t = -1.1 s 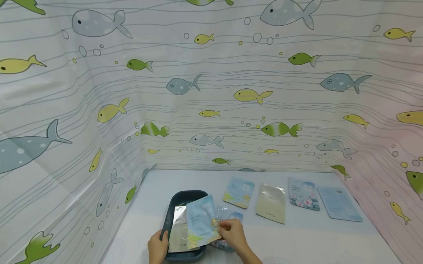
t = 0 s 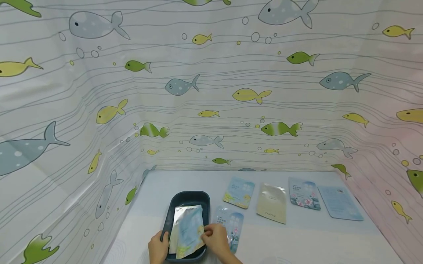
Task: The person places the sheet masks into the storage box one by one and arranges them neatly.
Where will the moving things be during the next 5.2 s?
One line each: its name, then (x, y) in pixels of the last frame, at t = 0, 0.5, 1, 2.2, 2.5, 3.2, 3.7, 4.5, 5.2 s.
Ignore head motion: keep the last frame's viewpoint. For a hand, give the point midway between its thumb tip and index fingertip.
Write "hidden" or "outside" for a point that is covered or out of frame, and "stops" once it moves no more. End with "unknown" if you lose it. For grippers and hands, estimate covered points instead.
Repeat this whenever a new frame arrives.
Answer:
blue sheet mask packet with pink flowers: (227, 228) (227, 228) (227, 228) (227, 228) (227, 229) (226, 231) (230, 230) (233, 219) (215, 212)
right hand: (199, 235) (196, 239) (203, 237) (224, 252) unknown

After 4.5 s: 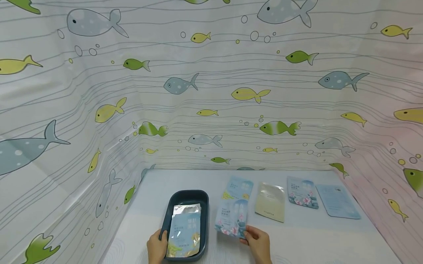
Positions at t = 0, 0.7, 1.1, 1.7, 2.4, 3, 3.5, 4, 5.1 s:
blue sheet mask packet with pink flowers: (232, 218) (216, 210) (210, 212) (195, 217) (190, 218) (189, 224) (186, 230) stops
right hand: (241, 233) (227, 223) (220, 224) (205, 228) (200, 229) (198, 232) (195, 235) (197, 236) (274, 214)

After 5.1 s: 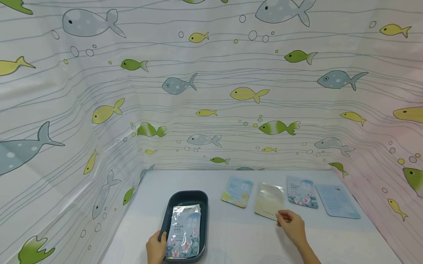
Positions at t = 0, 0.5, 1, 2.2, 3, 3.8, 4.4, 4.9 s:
right hand: (274, 215) (296, 212) (323, 207) (352, 217) (352, 222) (353, 224) (353, 228) (354, 225)

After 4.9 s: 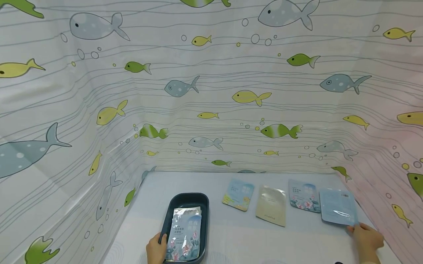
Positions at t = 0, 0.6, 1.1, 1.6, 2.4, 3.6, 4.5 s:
plain light blue sheet mask packet: (338, 208) (335, 205) (332, 204) (328, 204) (322, 205) (314, 204) (307, 204)
right hand: (357, 230) (354, 228) (351, 228) (347, 227) (338, 226) (332, 229) (325, 226)

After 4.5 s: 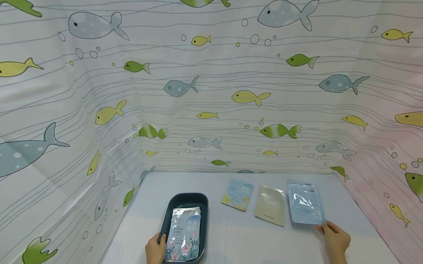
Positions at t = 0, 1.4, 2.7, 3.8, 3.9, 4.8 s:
plain light blue sheet mask packet: (306, 204) (295, 204) (288, 205) (276, 204) (275, 204) (261, 204)
right hand: (324, 226) (313, 224) (304, 225) (293, 223) (292, 223) (277, 220)

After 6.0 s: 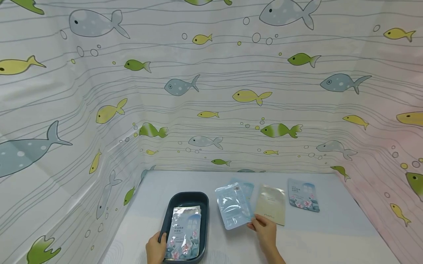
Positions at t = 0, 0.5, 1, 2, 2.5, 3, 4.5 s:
plain light blue sheet mask packet: (234, 206) (222, 210) (214, 214) (198, 222) (193, 226) (187, 232) (186, 236)
right hand: (250, 219) (238, 222) (229, 224) (211, 230) (203, 230) (197, 236) (289, 205)

